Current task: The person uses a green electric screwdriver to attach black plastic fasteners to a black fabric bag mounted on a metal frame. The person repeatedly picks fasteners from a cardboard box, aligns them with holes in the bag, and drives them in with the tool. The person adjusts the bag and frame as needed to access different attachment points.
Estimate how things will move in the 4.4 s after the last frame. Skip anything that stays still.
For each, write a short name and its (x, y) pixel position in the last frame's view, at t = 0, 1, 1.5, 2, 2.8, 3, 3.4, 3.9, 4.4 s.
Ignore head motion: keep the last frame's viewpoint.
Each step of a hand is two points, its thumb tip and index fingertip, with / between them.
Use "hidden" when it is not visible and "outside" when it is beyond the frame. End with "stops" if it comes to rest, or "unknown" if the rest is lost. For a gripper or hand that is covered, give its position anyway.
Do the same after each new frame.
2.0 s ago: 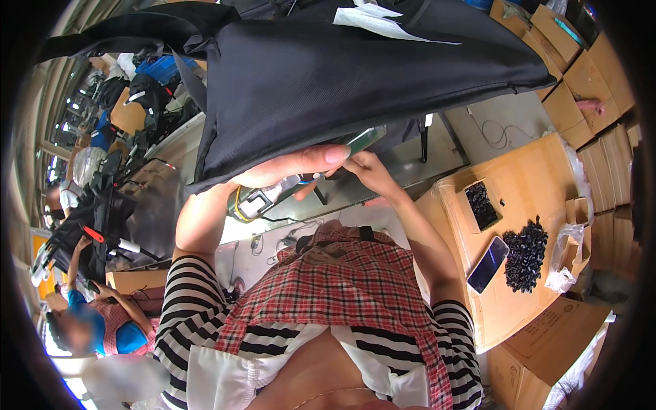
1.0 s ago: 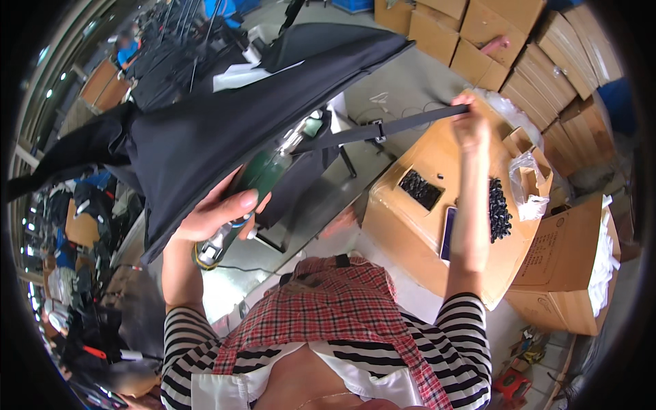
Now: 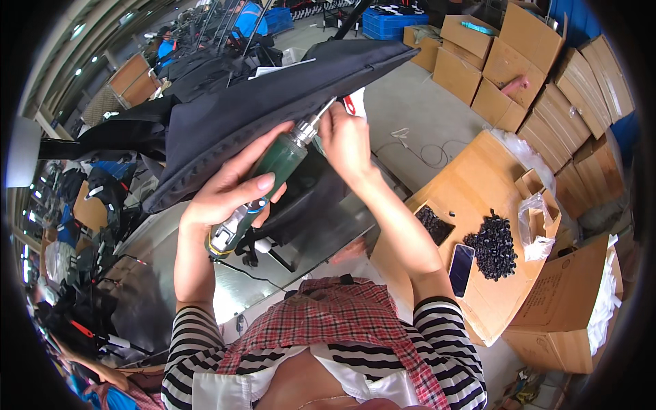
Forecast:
green electric screwdriver: (272, 172) (271, 167) (262, 154) (266, 162) (285, 204) (275, 269) (267, 340) (254, 313) (248, 279)
metal frame with black fabric bag: (256, 113) (252, 108) (252, 99) (252, 103) (284, 142) (292, 177) (290, 186) (129, 278) (119, 294)
metal frame with black fabric bag: hidden hidden hidden hidden (201, 83) (201, 83) (201, 83) (201, 83) (215, 90)
left hand: (274, 181)/(287, 130) (273, 178)/(287, 127) (264, 162)/(277, 113) (267, 170)/(281, 121) (285, 217)/(297, 194) (291, 256)/(296, 239) (281, 315)/(274, 299) (263, 308)/(257, 294) (256, 267)/(255, 267)
right hand: (326, 110)/(331, 117) (342, 105)/(347, 105) (332, 93)/(338, 89) (326, 103)/(331, 116) (359, 136)/(364, 122) (426, 122)/(428, 121) (347, 106)/(335, 120) (178, 206)/(181, 215) (267, 71)/(276, 72)

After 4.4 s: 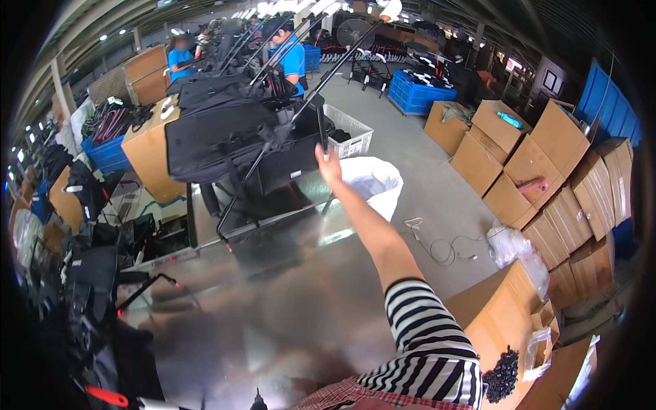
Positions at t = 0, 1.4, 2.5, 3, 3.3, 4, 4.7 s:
green electric screwdriver: (258, 403) outside outside outside outside outside outside
metal frame with black fabric bag: (241, 143) (300, 330) (295, 298) (295, 298) (295, 298) (295, 298) (291, 285)
small black plastic fastener: hidden hidden hidden (417, 393) outside outside (176, 404)
left hand: (272, 398)/(264, 388) outside outside outside outside unknown
right hand: (319, 148)/(327, 149) outside/(321, 398) (454, 363)/(456, 360) (417, 394)/(417, 389) outside outside (201, 225)/(203, 216)

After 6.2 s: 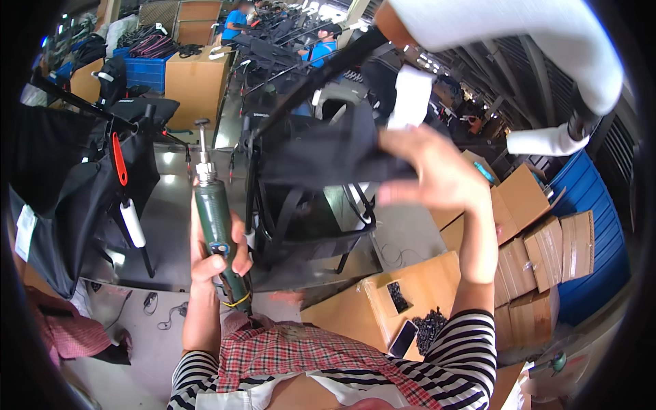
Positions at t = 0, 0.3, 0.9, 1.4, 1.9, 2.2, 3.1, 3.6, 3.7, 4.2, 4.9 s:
green electric screwdriver: (216, 225) (225, 257) (213, 227) (209, 224) (201, 226) (209, 226) (261, 232) (279, 236) (281, 235) (274, 288) (291, 290)
metal frame with black fabric bag: (328, 174) (326, 236) (324, 234) (332, 230) (314, 214) (312, 220) (337, 220) (343, 224) (343, 223) (329, 223) (329, 223)
small black plastic fastener: (202, 122) (212, 133) (214, 127) (214, 117) (203, 121) (222, 115) (322, 108) (324, 104) (324, 103) hidden hidden
left hand: (224, 260)/(213, 186) (231, 300)/(216, 211) (213, 274)/(213, 198) (209, 266)/(206, 187) (204, 272)/(197, 186) (213, 276)/(206, 175) (287, 299)/(268, 167) (309, 297)/(278, 170) (308, 300)/(284, 175) (262, 352)/(287, 232) (282, 349)/(298, 287)
right hand: (385, 205)/(382, 137) (351, 285)/(341, 241) (343, 214)/(344, 203) (335, 92)/(330, 70) (341, 84)/(334, 72) (304, 140)/(303, 92) (333, 112)/(323, 75) (339, 109)/(323, 71) (337, 110)/(323, 70) (420, 170)/(418, 153) (391, 300)/(389, 296)

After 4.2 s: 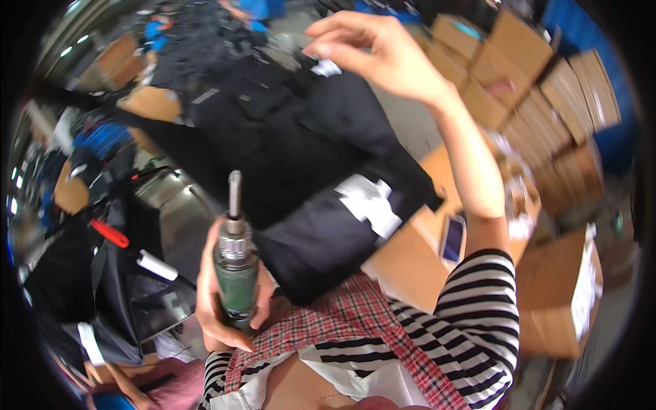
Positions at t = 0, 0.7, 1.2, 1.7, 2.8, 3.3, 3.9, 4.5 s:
green electric screwdriver: (237, 277) (262, 266) (280, 263) (262, 272) (165, 282) (128, 272) (145, 260) (152, 247)
metal frame with black fabric bag: (297, 169) (297, 169) (297, 169) (297, 169) (297, 169) (286, 209) (310, 164) (285, 158)
small black plastic fastener: hidden hidden (423, 141) (285, 128) (125, 159) (77, 172) (95, 164) (98, 164)
left hand: (252, 343)/(229, 213) (277, 329)/(272, 258) (293, 324)/(268, 208) (292, 340)/(259, 212) (188, 349)/(150, 220) (142, 321)/(120, 225) (155, 294)/(129, 207) (171, 278)/(130, 213)
right hand: (329, 61)/(321, 43) (421, 199)/(417, 195) (426, 142)/(426, 142) (289, 141)/(282, 118) (214, 271)/(183, 230) (68, 187)/(82, 194) (196, 147)/(208, 144) (172, 158)/(170, 152)

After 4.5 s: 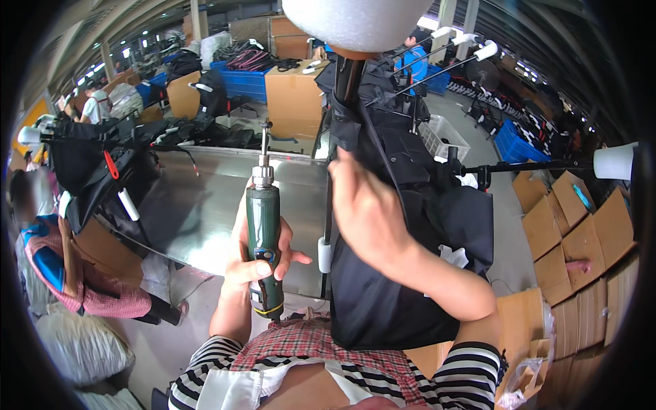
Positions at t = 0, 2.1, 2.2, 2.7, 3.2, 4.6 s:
green electric screwdriver: (263, 225) (311, 161) (312, 159) (305, 212) (322, 241) hidden
metal frame with black fabric bag: (395, 231) (409, 230) (403, 227) (404, 230) (406, 236) (378, 235)
small black plastic fastener: (266, 124) (299, 44) (300, 45) (320, 104) (355, 145) hidden
left hand: (267, 264)/(257, 181) (342, 187)/(291, 102) (342, 186)/(289, 102) (332, 264)/(299, 164) (347, 288)/(323, 192) (325, 345)/(334, 327)
right hand: (340, 179)/(344, 174) (378, 155)/(385, 150) (381, 157)/(394, 144) (368, 142)/(360, 121) (368, 145)/(355, 122) (475, 204)/(497, 192)

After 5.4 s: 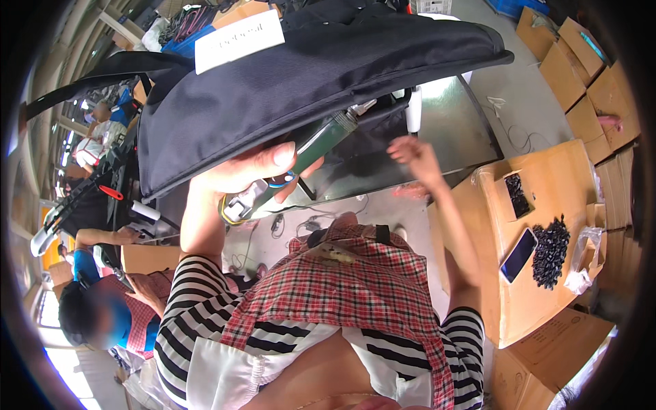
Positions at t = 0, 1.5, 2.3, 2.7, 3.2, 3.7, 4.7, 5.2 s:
green electric screwdriver: (313, 149) (323, 140) (313, 114) (275, 83) (288, 90) (291, 83) (291, 85) (320, 141)
metal frame with black fabric bag: (297, 87) (304, 64) (284, 59) (249, 24) (261, 27) (262, 21) (259, 24) (295, 85)
left hand: (281, 155)/(313, 108) (298, 163)/(355, 83) (292, 142)/(340, 72) (247, 79)/(316, 21) (263, 100)/(334, 34) (262, 96)/(333, 29) (265, 96)/(334, 32) (272, 172)/(326, 120)
right hand: (398, 145)/(394, 147) (599, 193)/(599, 188) (617, 176)/(612, 164) (360, 42)/(368, 49) (385, 42)/(391, 53) (371, 37)/(380, 50) (377, 35)/(387, 47) (438, 90)/(442, 81)

